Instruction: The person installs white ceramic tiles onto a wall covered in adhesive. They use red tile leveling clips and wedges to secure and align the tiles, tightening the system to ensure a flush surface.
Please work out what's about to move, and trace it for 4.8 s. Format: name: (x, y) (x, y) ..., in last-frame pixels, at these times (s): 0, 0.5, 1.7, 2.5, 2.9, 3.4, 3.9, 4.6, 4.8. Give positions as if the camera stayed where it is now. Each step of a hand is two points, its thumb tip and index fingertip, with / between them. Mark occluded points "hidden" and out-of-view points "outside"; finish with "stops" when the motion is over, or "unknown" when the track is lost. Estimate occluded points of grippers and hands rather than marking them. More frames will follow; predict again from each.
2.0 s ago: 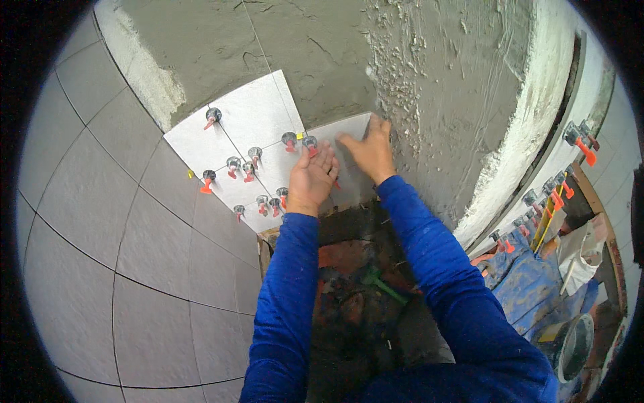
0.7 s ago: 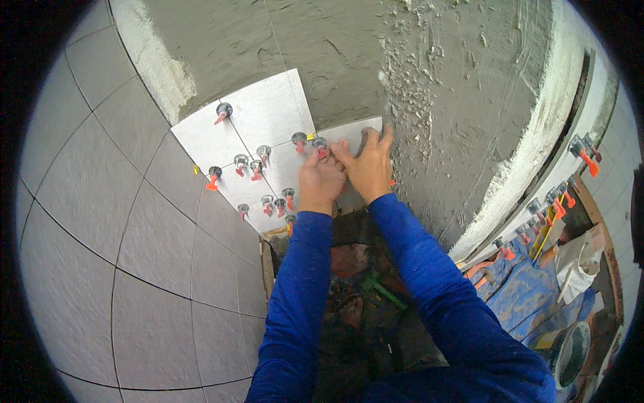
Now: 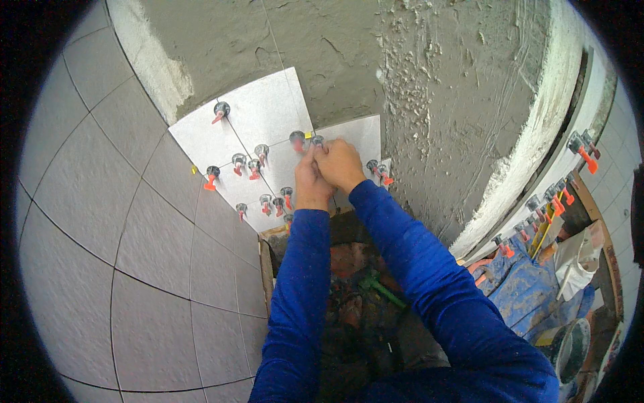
left hand: (309, 145)/(323, 138) (313, 145)/(332, 139) (310, 143)/(330, 130) (311, 141)/(321, 136) (311, 138)/(324, 135) (307, 187)/(315, 191) (343, 277)/(337, 265) (357, 305)/(349, 284) (354, 303)/(347, 283)
right hand: (319, 147)/(326, 155) (317, 148)/(326, 154) (316, 147)/(324, 150) (319, 148)/(326, 149) (314, 149)/(326, 152) (341, 195)/(350, 200) (360, 327)/(364, 325) outside/(390, 400) outside/(395, 397)

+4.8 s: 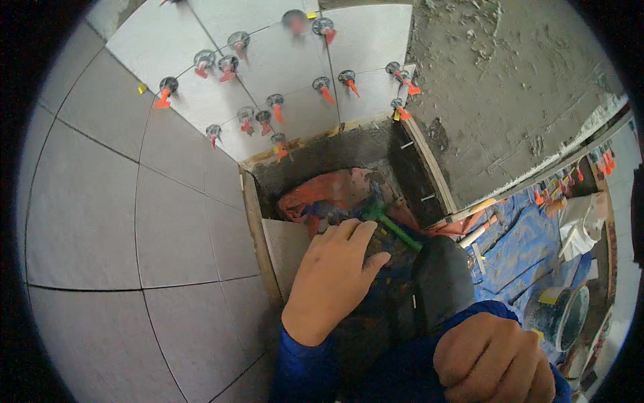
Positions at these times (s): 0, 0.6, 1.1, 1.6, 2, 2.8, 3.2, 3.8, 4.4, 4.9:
left hand: (383, 255)/(370, 225) (390, 261)/(378, 225) (384, 258)/(370, 228) (380, 254)/(365, 225) (375, 251)/(361, 221) (374, 255)/(364, 222) (369, 250)/(357, 221) (353, 229)/(341, 213) (370, 208)/(359, 197) (354, 171)/(343, 172)
right hand: outside outside/(503, 401) (426, 221)/(442, 221) (333, 64)/(367, 57) (356, 72)/(369, 74) (332, 90)/(361, 91) (358, 125)/(369, 125) (456, 204)/(469, 210) (463, 195)/(470, 198) (420, 266)/(424, 262)

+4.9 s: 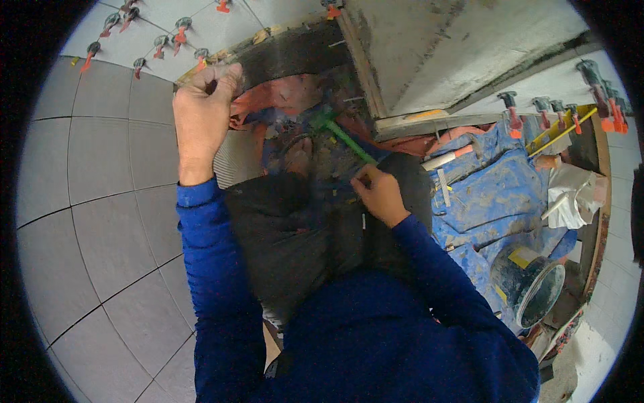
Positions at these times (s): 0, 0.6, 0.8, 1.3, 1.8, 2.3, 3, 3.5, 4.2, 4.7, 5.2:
red tile leveling clip with gray base: hidden hidden hidden (285, 56) (276, 26) (258, 6) (259, 8) (258, 8) stops
left hand: (236, 71)/(234, 74) (213, 102)/(218, 98) (222, 119)/(226, 112) (269, 46)/(276, 52) (266, 20)/(289, 23) (249, 16)/(245, 16) (252, 18)/(247, 16) (253, 19)/(250, 14) (251, 21)/(253, 18) stops
right hand: (353, 179)/(360, 175) (285, 136)/(281, 130) (293, 139)/(291, 135) (291, 67)/(290, 66) (279, 32)/(275, 39) (263, 14)/(271, 9) (261, 19)/(270, 19) (257, 21)/(262, 18) (255, 21)/(263, 20) (249, 13)/(258, 15) (251, 20)/(264, 24)

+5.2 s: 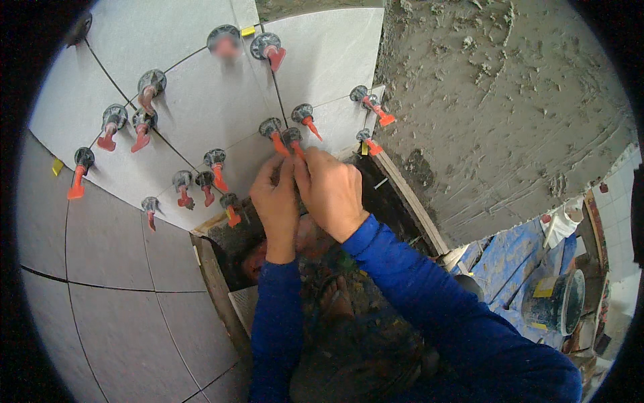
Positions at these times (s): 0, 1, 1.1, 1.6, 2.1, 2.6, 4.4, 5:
red tile leveling clip with gray base: (294, 141) (336, 182) (339, 185) (352, 194) (345, 188) (317, 163) (294, 145) (291, 140)
left hand: (287, 160)/(286, 160) (314, 177)/(341, 173) (321, 181)/(350, 177) (339, 186)/(371, 183) (329, 184)/(355, 178) (301, 164)/(308, 166) (286, 158)/(277, 152) (285, 156)/(278, 146)
right hand: (298, 162)/(311, 167) (341, 201)/(344, 209) (350, 206)/(349, 219) (371, 208)/(363, 226) (353, 205)/(352, 217) (323, 178)/(335, 181) (297, 161)/(309, 165) (301, 144)/(295, 163)

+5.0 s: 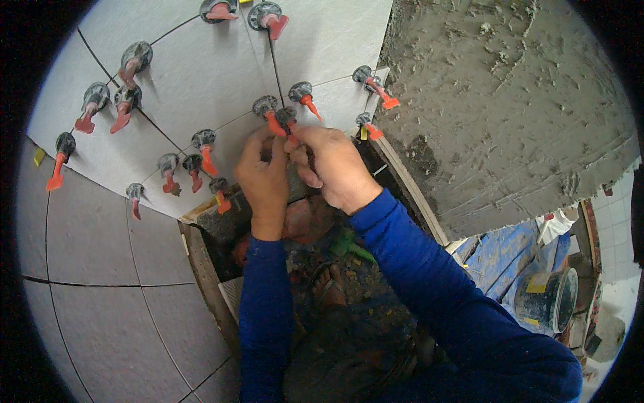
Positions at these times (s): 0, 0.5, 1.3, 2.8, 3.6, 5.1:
left hand: (280, 138)/(272, 128) (282, 140)/(287, 141) (283, 120)/(305, 114) (282, 129)/(302, 116) (285, 123)/(303, 115) (294, 119)/(310, 118)

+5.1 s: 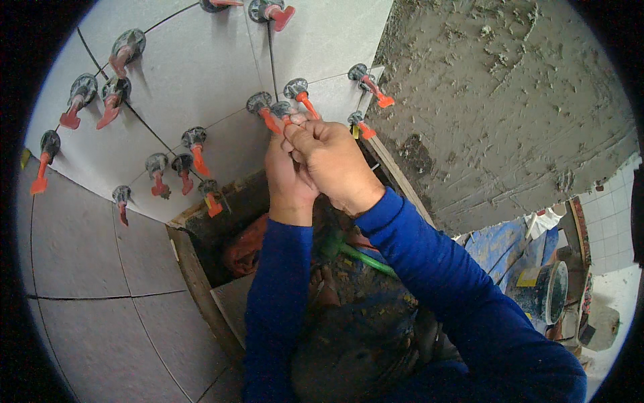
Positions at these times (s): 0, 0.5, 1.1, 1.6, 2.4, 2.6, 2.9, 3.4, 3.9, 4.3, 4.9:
left hand: (287, 118)/(303, 117) (275, 111)/(297, 105) (271, 115)/(298, 108) (271, 114)/(298, 104) (275, 136)/(291, 131) (279, 136)/(297, 129) (273, 129)/(290, 124) (272, 118)/(285, 118) (269, 133)/(293, 113) (282, 132)/(302, 115) (281, 130)/(301, 115)
right hand: (290, 128)/(287, 148) (289, 132)/(296, 147) (289, 132)/(301, 148) (288, 136)/(302, 146) (301, 106)/(316, 115) (303, 108)/(316, 117) (308, 123)/(314, 133) (285, 133)/(290, 137) (285, 136)/(291, 146) (288, 137)/(298, 144) (287, 137)/(303, 141)

